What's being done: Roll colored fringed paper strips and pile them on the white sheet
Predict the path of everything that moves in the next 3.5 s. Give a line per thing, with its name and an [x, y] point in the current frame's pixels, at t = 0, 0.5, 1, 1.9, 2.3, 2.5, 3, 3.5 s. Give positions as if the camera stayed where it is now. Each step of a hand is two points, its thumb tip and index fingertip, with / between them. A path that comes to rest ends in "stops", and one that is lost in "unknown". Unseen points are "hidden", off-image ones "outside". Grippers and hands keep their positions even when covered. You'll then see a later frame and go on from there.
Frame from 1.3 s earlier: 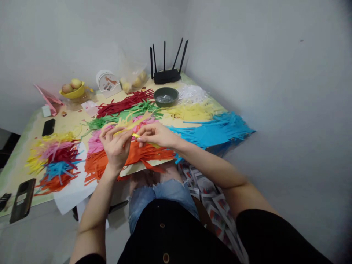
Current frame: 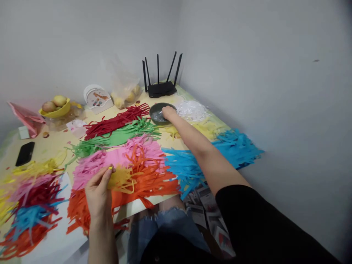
yellow fringed paper strip: [120, 178] [121, 179] [118, 180] [124, 178] [129, 200] [130, 210] [125, 224] [123, 237]
small silver twist tie: hidden hidden [161, 113] [133, 149] [125, 185] [123, 193] [121, 208] [115, 221]
left hand: [111, 169]/[109, 167] [110, 169]/[108, 166] [106, 169]/[104, 166] [123, 166]/[120, 164] [127, 187]/[124, 184] [123, 194]/[121, 191] [120, 211]/[119, 205] [118, 223]/[115, 217]
right hand: [160, 118]/[163, 113] [157, 119]/[160, 115] [163, 115]/[164, 113] [137, 152]/[135, 151] [127, 191]/[130, 184] [125, 205]/[128, 194] [118, 217]/[123, 203] [112, 234]/[117, 217]

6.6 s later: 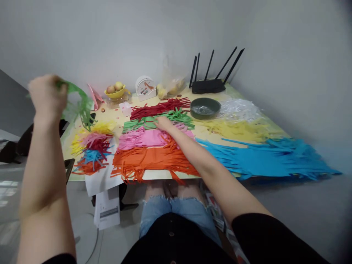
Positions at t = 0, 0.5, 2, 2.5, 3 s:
green fringed paper strip: [76, 101] [151, 134] [151, 127] [123, 118] [133, 140]
left hand: [63, 84]/[59, 85] [143, 128]/[143, 126] [146, 132]/[142, 135] [97, 129]/[93, 129] [127, 138]/[125, 142]
right hand: [152, 122]/[154, 122] [157, 134]/[159, 138] [162, 117]/[166, 119] [186, 99]/[184, 102] [142, 124]/[138, 110]

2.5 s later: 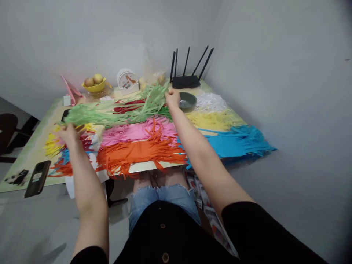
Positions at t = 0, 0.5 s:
green fringed paper strip: [105, 114] [115, 134]
left hand: [74, 126]/[69, 126] [108, 133]/[106, 136]
right hand: [166, 94]/[164, 97] [123, 118]/[118, 103]

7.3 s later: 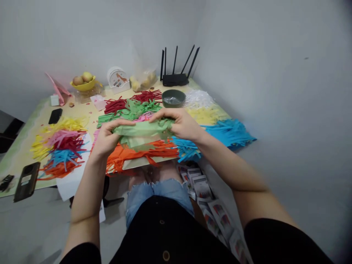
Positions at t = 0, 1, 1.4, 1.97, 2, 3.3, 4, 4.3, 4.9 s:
green fringed paper strip: [142, 132] [137, 134] [144, 137] [144, 135] [144, 135] [145, 140] [147, 144] [146, 144] [148, 149]
left hand: [123, 129]/[126, 120] [141, 140]/[138, 129] [142, 142]/[134, 137] [138, 138]/[131, 134] [138, 138]/[132, 134] [134, 144]/[133, 143] [139, 148]/[136, 147] [138, 147]/[138, 144] [145, 152]/[147, 150]
right hand: [160, 127]/[150, 123] [151, 134]/[151, 135] [152, 136]/[155, 137] [155, 134]/[155, 134] [156, 134]/[154, 134] [157, 139]/[152, 141] [156, 143]/[154, 142] [156, 143]/[150, 142] [157, 148]/[150, 152]

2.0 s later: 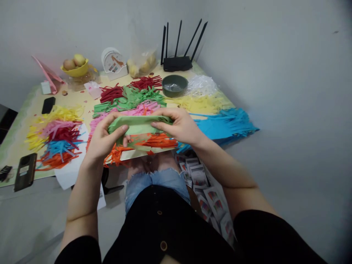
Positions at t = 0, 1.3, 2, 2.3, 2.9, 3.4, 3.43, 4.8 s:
green fringed paper strip: [139, 125] [140, 132] [143, 136] [141, 136] [143, 141] [140, 140] [140, 140] [134, 129]
left hand: [131, 129]/[125, 125] [128, 135]/[127, 135] [134, 140]/[131, 139] [132, 138]/[132, 136] [141, 144]/[143, 142] [136, 146]/[143, 144] [137, 147]/[144, 145] [124, 110]/[122, 114]
right hand: [152, 125]/[150, 125] [153, 130]/[148, 132] [152, 134]/[150, 133] [152, 134]/[146, 134] [153, 140]/[145, 144] [146, 144]/[142, 144] [145, 145]/[142, 147] [164, 83]/[166, 82]

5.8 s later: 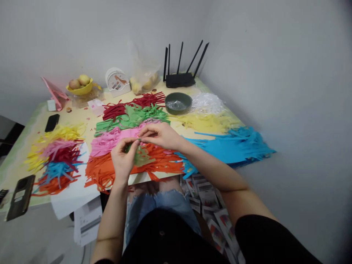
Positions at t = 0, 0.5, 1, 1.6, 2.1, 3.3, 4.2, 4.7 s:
green fringed paper strip: [141, 153] [145, 165] [147, 166] [145, 170] [139, 172] [61, 133] stops
green fringed paper strip: [136, 116] [136, 116] [136, 116] [136, 116] [136, 116] [124, 119] [131, 130] [138, 144]
small silver twist tie: [139, 139] [141, 151] [140, 154] [137, 158] [134, 159] hidden hidden hidden
left hand: [138, 141]/[137, 140] [140, 152]/[140, 152] [141, 156]/[137, 156] [139, 161]/[133, 155] [136, 162]/[132, 159] [108, 120]/[108, 112] [120, 147]/[118, 136] [134, 157]/[126, 149]
right hand: [141, 141]/[139, 139] [142, 152]/[141, 151] [139, 159]/[139, 153] [136, 161]/[137, 156] [135, 157]/[137, 159] [131, 115]/[129, 115] [150, 133]/[148, 138] [151, 153]/[154, 144]

